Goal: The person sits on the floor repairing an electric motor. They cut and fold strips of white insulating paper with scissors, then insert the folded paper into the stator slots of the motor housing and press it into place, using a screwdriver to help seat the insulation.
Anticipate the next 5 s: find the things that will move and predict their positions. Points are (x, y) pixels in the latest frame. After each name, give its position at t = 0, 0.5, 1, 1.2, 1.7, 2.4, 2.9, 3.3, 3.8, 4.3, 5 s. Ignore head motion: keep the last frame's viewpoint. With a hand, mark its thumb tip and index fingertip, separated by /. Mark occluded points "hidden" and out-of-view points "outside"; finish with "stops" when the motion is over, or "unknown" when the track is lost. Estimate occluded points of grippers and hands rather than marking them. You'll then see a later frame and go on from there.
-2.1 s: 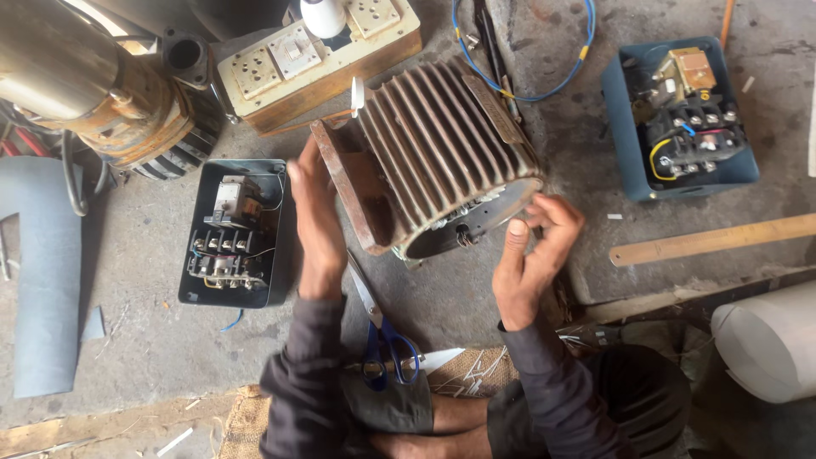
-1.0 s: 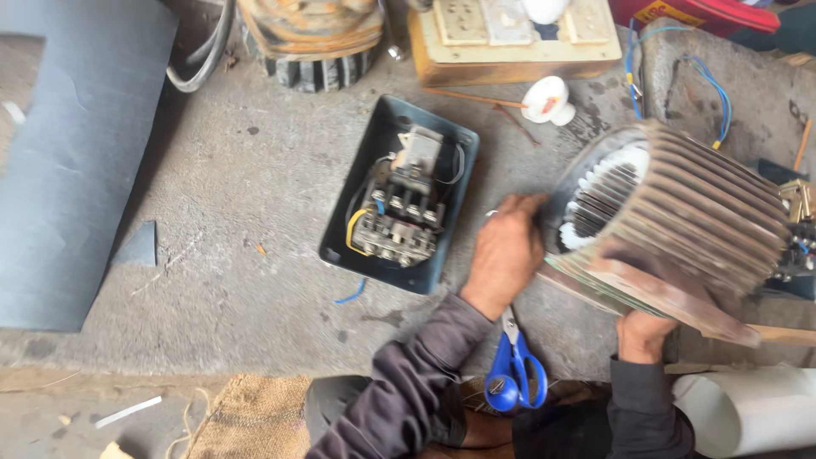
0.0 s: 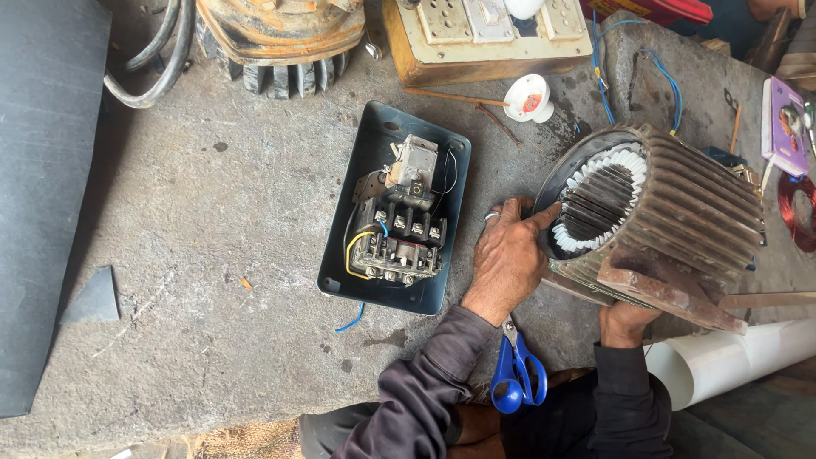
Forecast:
ribbed metal motor housing: (653, 219) (648, 218) (630, 206) (632, 213) (620, 206) (629, 219) (650, 253) stops
blue-handled scissors: (514, 349) (514, 349) (514, 349) (514, 349) (514, 349) (514, 349) (514, 349) (514, 349) (514, 349) (514, 349) outside
white insulating paper strip: hidden hidden hidden hidden hidden hidden (489, 377) (522, 413) (507, 452) (475, 454) outside
left hand: (533, 251)/(558, 204) (531, 247)/(557, 196) (524, 209)/(525, 163) (530, 205)/(525, 165) (632, 236)/(582, 190) (601, 194)/(558, 108) outside/(424, 439) outside/(478, 454) (526, 451)/(520, 445) (497, 456)/(493, 457) outside
right hand: (635, 256)/(660, 233) (649, 254)/(654, 228) (703, 318)/(670, 269) (614, 324)/(639, 285) (618, 356)/(644, 280) (562, 430)/(578, 387) (503, 364)/(499, 352) (555, 413)/(548, 413) outside (558, 438)/(560, 410) outside

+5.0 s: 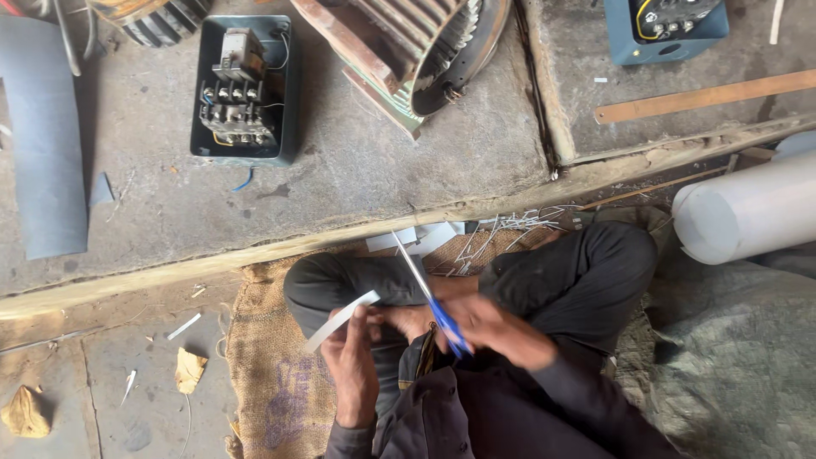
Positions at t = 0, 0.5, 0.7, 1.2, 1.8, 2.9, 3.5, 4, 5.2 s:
blue-handled scissors: (433, 306) (510, 334) (516, 316) (512, 304) (512, 305) (353, 145) (351, 153) stops
white insulating paper strip: (340, 317) (465, 267) (478, 269) (474, 266) (474, 265) (451, 271) (454, 264) (486, 284) (493, 307)
left hand: (360, 308)/(365, 306) (489, 269)/(494, 262) (502, 272)/(504, 263) (496, 269)/(499, 260) (495, 268)/(500, 261) (457, 298)/(465, 289) (454, 293)/(460, 281) (479, 291)/(473, 261) (484, 281)/(483, 268)
right hand: (450, 330)/(429, 328) (517, 374)/(493, 317) (507, 345)/(497, 304) (499, 330)/(493, 293) (499, 326)/(498, 286) (357, 153)/(357, 156) (466, 249)/(458, 229) (494, 268)/(489, 258) (495, 277)/(490, 267)

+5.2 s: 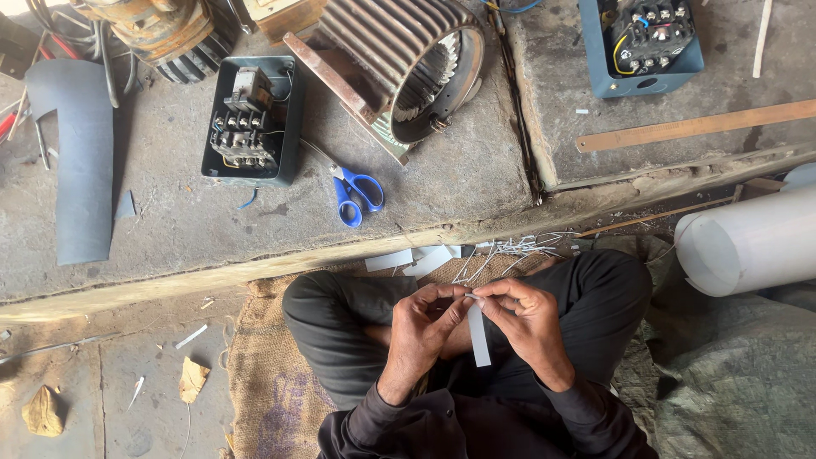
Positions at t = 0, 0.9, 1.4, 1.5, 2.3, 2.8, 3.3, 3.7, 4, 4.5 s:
white insulating paper strip: (478, 331) (483, 330) (485, 330) (484, 330) (476, 307) (496, 319) (480, 329) (487, 327) stops
right hand: (483, 301)/(478, 291) (487, 298)/(482, 286) (490, 296)/(488, 285) (490, 295)/(488, 284) (490, 304)/(489, 295) (496, 286)/(492, 276) (487, 296)/(486, 286) (489, 294)/(488, 284) (491, 299)/(488, 285) (494, 300)/(490, 287)

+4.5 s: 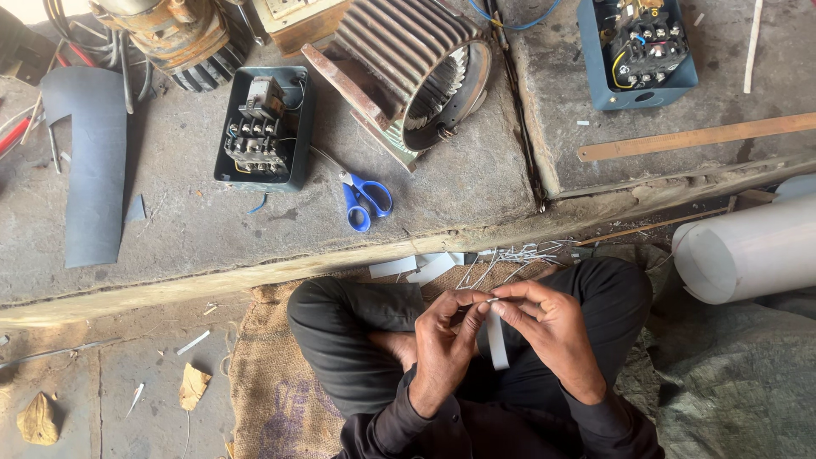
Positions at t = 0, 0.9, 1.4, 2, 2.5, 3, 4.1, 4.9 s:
white insulating paper strip: (496, 335) (492, 331) (499, 332) (490, 311) (488, 271) (492, 273) (520, 158) (535, 165)
long rusty steel ruler: (700, 138) (700, 138) (700, 138) (700, 138) (700, 138) (700, 138) (801, 106) (803, 116)
left hand: (487, 306)/(488, 298) (487, 308)/(488, 296) (489, 310)/(488, 295) (475, 284)/(479, 275) (481, 241)/(477, 233) (483, 246)/(480, 236) (569, 175)/(572, 158) (597, 208)/(570, 158)
right hand: (500, 307)/(495, 294) (498, 309)/(497, 298) (501, 304)/(500, 294) (496, 282)/(495, 273) (493, 240)/(493, 232) (495, 243)/(495, 235) (572, 161)/(578, 142) (581, 170)/(577, 145)

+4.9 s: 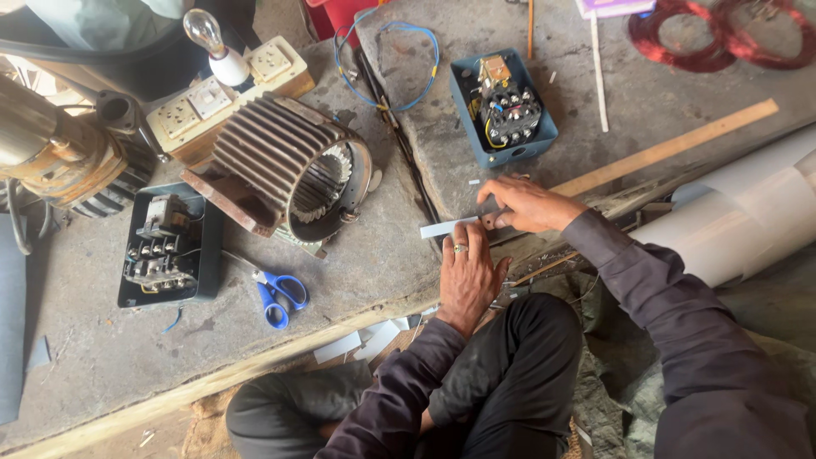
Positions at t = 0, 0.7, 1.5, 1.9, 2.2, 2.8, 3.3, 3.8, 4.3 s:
long rusty steel ruler: (634, 162) (631, 167) (626, 163) (632, 163) (633, 162) (621, 173) (630, 167) (646, 166) (643, 168)
left hand: (512, 257)/(475, 216) (512, 256)/(475, 218) (506, 267)/(476, 229) (502, 260)/(474, 221) (494, 254)/(463, 216) (482, 258)/(462, 220) (482, 255)/(462, 217) (487, 255)/(463, 215) (471, 254)/(451, 205)
right hand: (487, 227)/(477, 204) (469, 212)/(460, 202) (475, 215)/(466, 208) (470, 205)/(464, 196) (470, 206)/(465, 198) (480, 224)/(474, 214) (473, 216)/(470, 207) (462, 199)/(460, 189) (476, 243)/(463, 228)

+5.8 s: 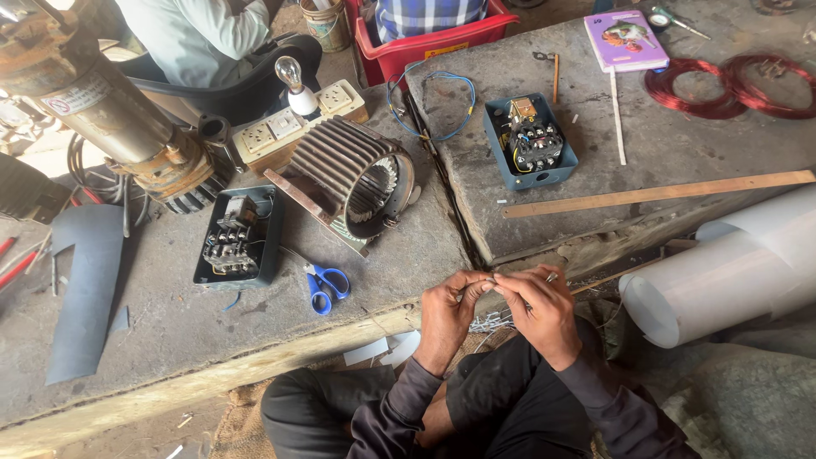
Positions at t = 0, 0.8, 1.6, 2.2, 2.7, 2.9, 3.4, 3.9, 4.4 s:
white insulating paper strip: (492, 279) (451, 222) (472, 237) (469, 239) (466, 249) (467, 250) (474, 249) (473, 241) (473, 240)
long rusty steel ruler: (660, 194) (660, 194) (668, 197) (641, 230) (628, 184) (626, 184) (632, 183) (645, 185) (644, 192)
left hand: (491, 284)/(489, 277) (491, 243)/(486, 239) (515, 266)/(495, 235) (521, 275)/(495, 239) (527, 274)/(496, 236) (528, 276)/(498, 239) (526, 278)/(498, 241) (520, 270)/(495, 236) (521, 271)/(497, 232)
right hand: (499, 288)/(502, 279) (522, 236)/(524, 227) (494, 222)/(496, 211) (493, 229)/(489, 220) (490, 235)/(481, 228) (493, 234)/(483, 228) (487, 226)/(478, 221) (491, 220)/(484, 215) (498, 218)/(492, 209)

